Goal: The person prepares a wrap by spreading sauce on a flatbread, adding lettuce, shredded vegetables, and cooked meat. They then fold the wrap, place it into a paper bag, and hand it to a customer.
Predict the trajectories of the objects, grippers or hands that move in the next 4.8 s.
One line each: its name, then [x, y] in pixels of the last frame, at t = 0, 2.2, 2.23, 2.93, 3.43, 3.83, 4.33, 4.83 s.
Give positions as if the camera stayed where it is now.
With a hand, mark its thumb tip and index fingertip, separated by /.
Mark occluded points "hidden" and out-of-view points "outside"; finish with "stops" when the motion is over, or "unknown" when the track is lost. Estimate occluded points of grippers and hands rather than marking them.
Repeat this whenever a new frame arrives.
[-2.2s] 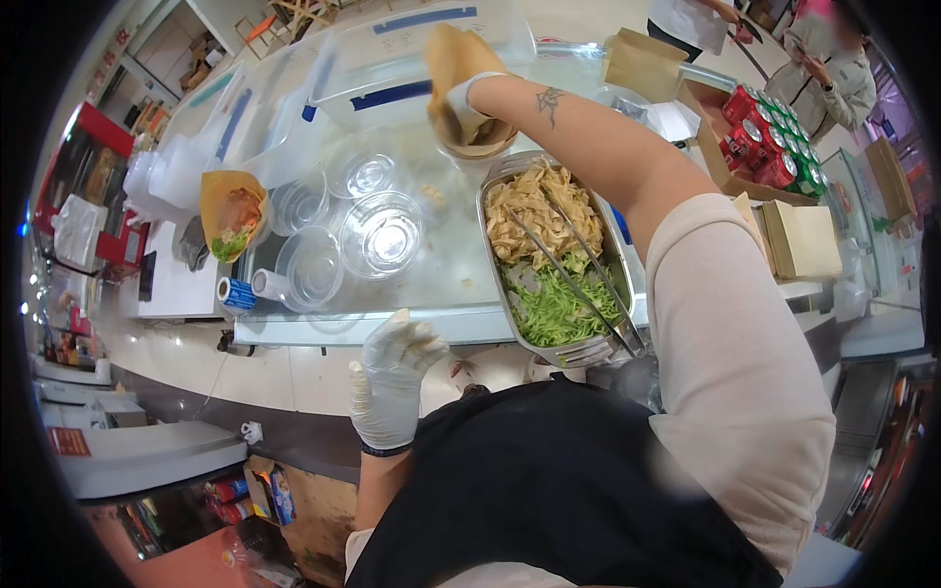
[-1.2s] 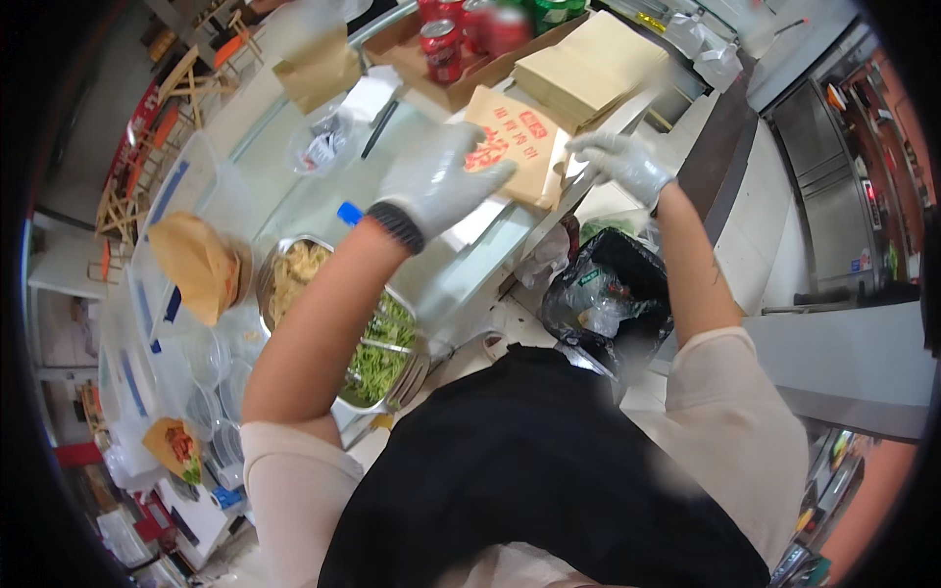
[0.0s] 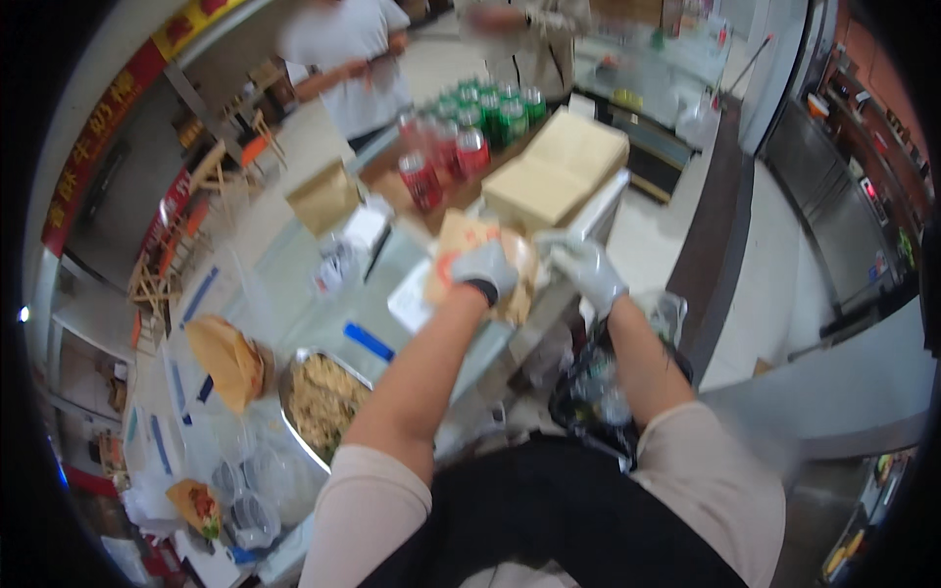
brown paper wrap bag with red print: [478, 257] [357, 356] [359, 357] [198, 328] [245, 323] [232, 343] [225, 362] [225, 362]
left hand: [510, 260]/[493, 246] [252, 354]/[267, 311] [252, 356]/[267, 311] [193, 401]/[221, 346] [230, 492]/[247, 451] [209, 503]/[217, 465] [211, 506]/[227, 497] [514, 271]/[485, 242]
right hand: [554, 254]/[539, 239] [374, 401]/[348, 375] [370, 401]/[344, 378] [217, 380]/[213, 357] [266, 363]/[267, 353] [239, 352]/[235, 351] [523, 418]/[508, 393] [658, 478]/[653, 460]

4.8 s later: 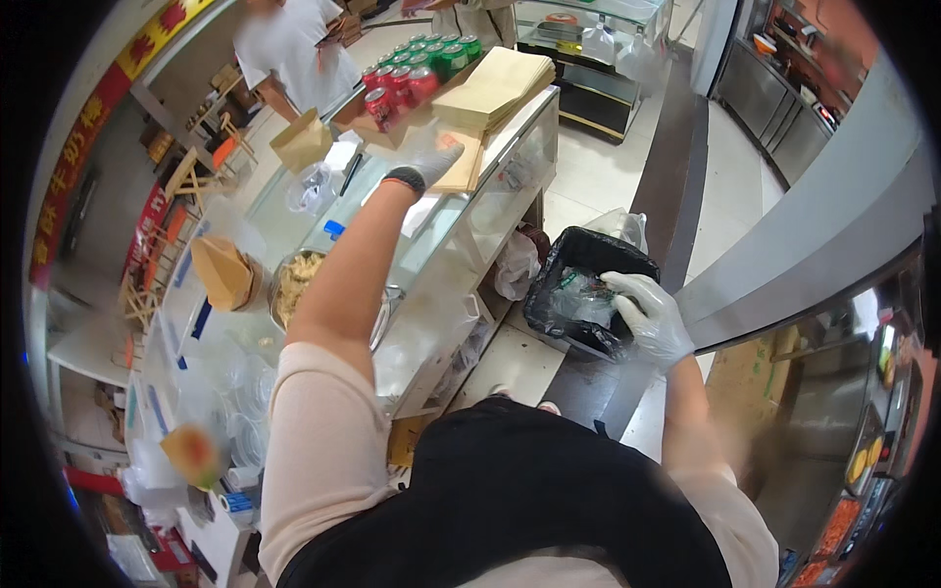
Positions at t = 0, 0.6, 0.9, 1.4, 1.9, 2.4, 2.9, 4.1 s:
brown paper wrap bag with red print: [453, 159] [443, 167] [474, 141] [501, 147] [550, 222] [536, 264] [470, 265] [241, 246]
left hand: [458, 147]/[435, 136] [443, 151]/[437, 150] [446, 134]/[441, 134] [486, 190]/[489, 178] [540, 272]/[546, 262] [452, 227]/[466, 195] [370, 275]/[421, 235] [203, 464]/[214, 418]
right hand: [621, 300]/[610, 280] [668, 308]/[662, 291] [566, 198]/[550, 174] [544, 182]/[530, 165] [575, 215]/[535, 202] [497, 290]/[483, 256] [415, 299]/[402, 266] [254, 282]/[262, 273]

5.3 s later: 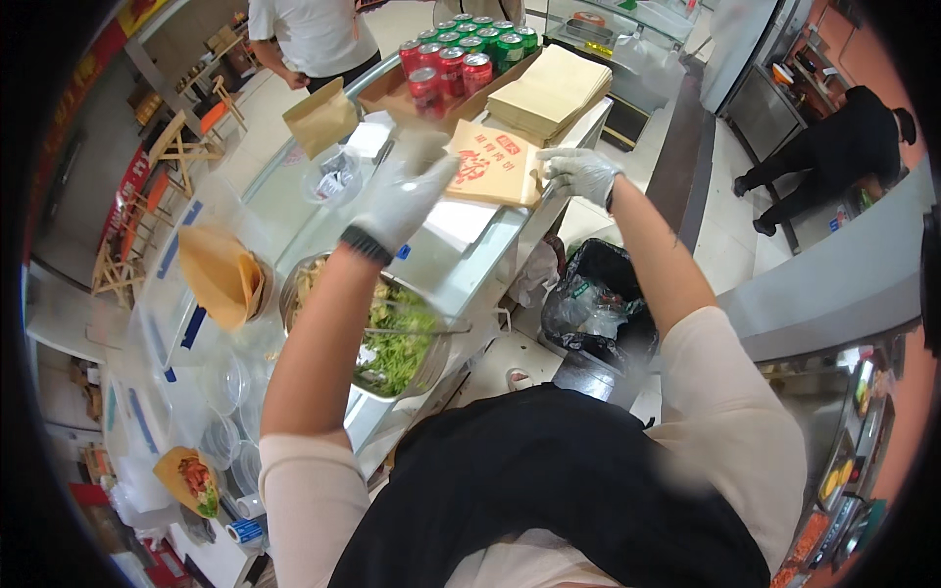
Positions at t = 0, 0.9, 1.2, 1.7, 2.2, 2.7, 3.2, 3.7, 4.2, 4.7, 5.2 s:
brown paper wrap bag with red print: [491, 163] [502, 159] [478, 166] [492, 134] [410, 215] [440, 211] [433, 201] [372, 237] [212, 220] [233, 246] [220, 267]
left hand: [455, 166]/[441, 147] [513, 144]/[495, 150] [529, 154]/[508, 154] [536, 167]/[530, 164] [364, 209]/[376, 208] [412, 217]/[411, 223] [402, 276]/[391, 259] [269, 239]/[293, 204] [184, 319]/[228, 245] [229, 407]/[257, 356] [237, 376]/[255, 341]
right hand: [553, 162]/[539, 157] [549, 181]/[528, 172] [552, 190]/[534, 178] [522, 144]/[504, 140] [422, 206]/[399, 194] [435, 228]/[416, 223] [408, 245]/[393, 207] [345, 299]/[321, 265] [237, 290]/[238, 275] [260, 290]/[266, 283] [252, 234]/[242, 233]

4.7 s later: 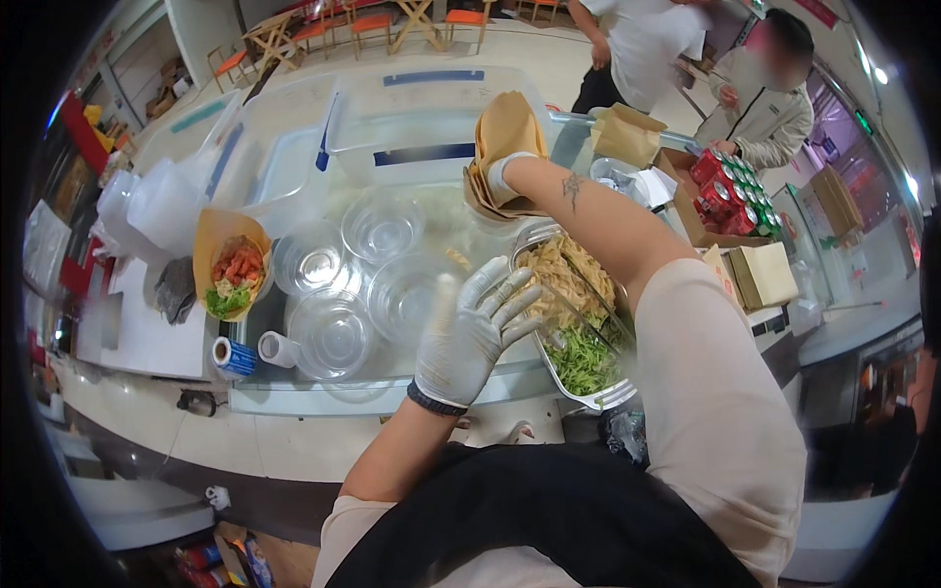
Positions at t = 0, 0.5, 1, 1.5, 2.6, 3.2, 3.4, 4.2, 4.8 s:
brown paper wrap bag with red print: [720, 273] [720, 273] [720, 273] [713, 293] [772, 220] [802, 509] [786, 552] outside outside
left hand: [441, 273]/[508, 262] [539, 274]/[581, 266] [805, 345]/[836, 300] [746, 295]/[739, 278] [786, 232]/[785, 228] [792, 514]/[802, 520] [779, 543]/[787, 547] outside outside
right hand: [490, 199]/[494, 197] [633, 190]/[622, 178] [724, 484]/[727, 473] [705, 557]/[715, 546] [710, 563]/[721, 555] [757, 570]/[779, 557] [752, 571]/[767, 560] outside outside

